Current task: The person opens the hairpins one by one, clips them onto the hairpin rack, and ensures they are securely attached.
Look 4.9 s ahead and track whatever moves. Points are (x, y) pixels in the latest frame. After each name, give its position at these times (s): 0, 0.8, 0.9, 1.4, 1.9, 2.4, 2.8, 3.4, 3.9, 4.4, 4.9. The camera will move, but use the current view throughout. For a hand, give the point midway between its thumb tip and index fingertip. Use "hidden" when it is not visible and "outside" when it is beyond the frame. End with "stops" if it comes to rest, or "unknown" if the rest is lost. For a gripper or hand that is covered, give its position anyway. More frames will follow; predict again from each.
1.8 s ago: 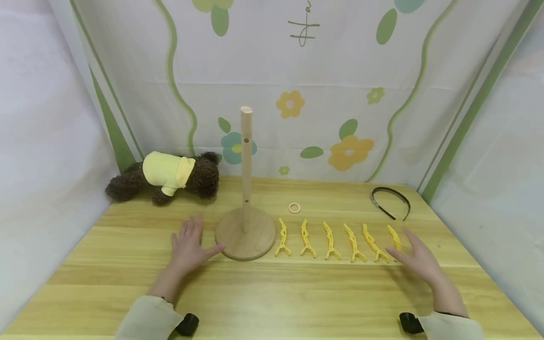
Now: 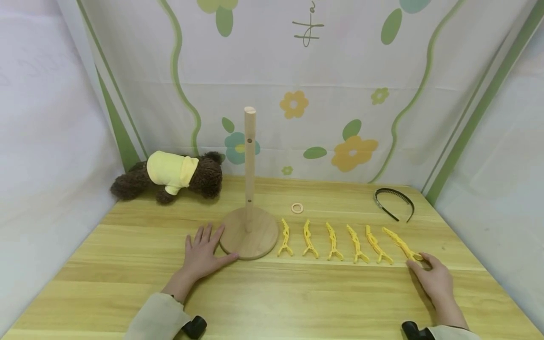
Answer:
yellow hair clip: (402, 245) (403, 241) (403, 239) (371, 209) (310, 202) (268, 213) (257, 216) (254, 218) stops
right hand: (420, 259) (426, 254) (425, 251) (391, 217) (327, 209) (284, 217) (271, 220) (267, 221) (267, 221) (306, 215) (371, 229)

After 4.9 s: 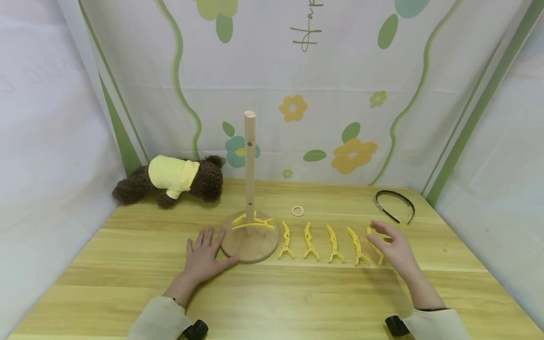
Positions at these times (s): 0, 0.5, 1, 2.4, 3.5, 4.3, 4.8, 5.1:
yellow hair clip: (375, 247) (375, 247) (377, 246) (385, 241) (304, 206) (254, 213) stops
right hand: (371, 231) (392, 248) (386, 255) (402, 252) (323, 209) (269, 211) stops

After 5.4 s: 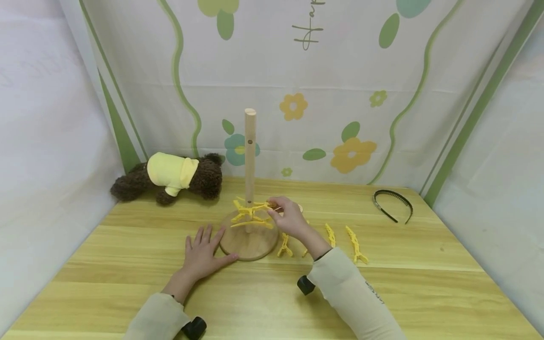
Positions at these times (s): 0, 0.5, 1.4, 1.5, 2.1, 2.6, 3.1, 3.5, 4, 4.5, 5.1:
yellow hair clip: (354, 244) (354, 244) (354, 244) (354, 244) (354, 242) (356, 241) (360, 240) (361, 238) (335, 216) (287, 189) (256, 192)
right hand: (266, 208) (289, 204) (363, 237) (364, 239) (359, 255) (362, 255) (370, 254) (376, 247) (353, 224) (306, 195) (272, 193)

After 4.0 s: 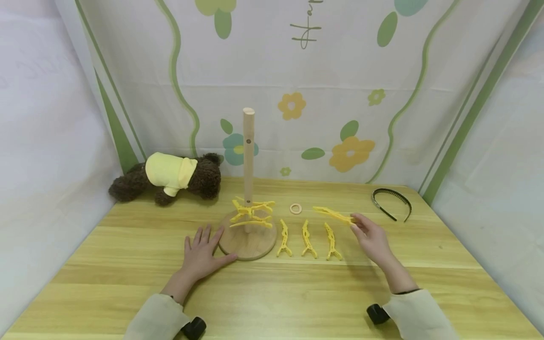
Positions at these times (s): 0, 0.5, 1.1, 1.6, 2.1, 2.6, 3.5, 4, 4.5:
yellow hair clip: (334, 215) (286, 188) (255, 192) stops
right hand: (353, 223) (305, 195) (271, 193) (266, 194) (266, 198) (306, 202) (339, 236) (336, 253) (344, 248)

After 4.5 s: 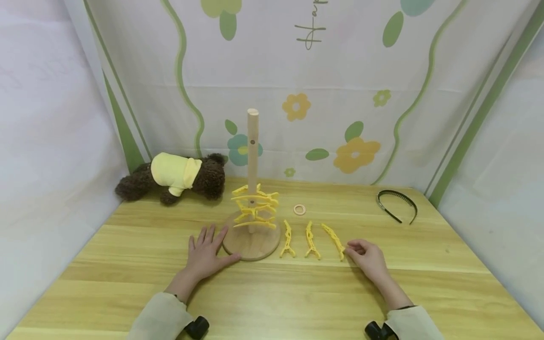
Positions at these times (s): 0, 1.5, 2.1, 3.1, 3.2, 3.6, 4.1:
yellow hair clip: (335, 240) (338, 238) (346, 236) (323, 190) (311, 183) (274, 176) (256, 178)
right hand: (348, 249) (352, 247) (359, 245) (340, 199) (329, 192) (292, 181) (272, 181)

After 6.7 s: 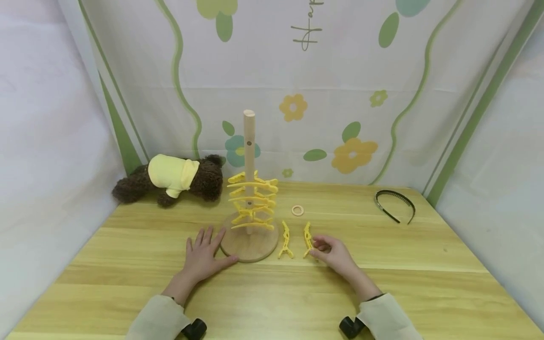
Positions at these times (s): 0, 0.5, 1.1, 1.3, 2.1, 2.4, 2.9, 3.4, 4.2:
yellow hair clip: (308, 240) (306, 237) (311, 234) (311, 234) (319, 234) (328, 208) (306, 169) (264, 169) (248, 169)
right hand: (311, 248) (314, 246) (320, 246) (322, 246) (333, 238) (346, 213) (326, 172) (285, 168) (268, 169)

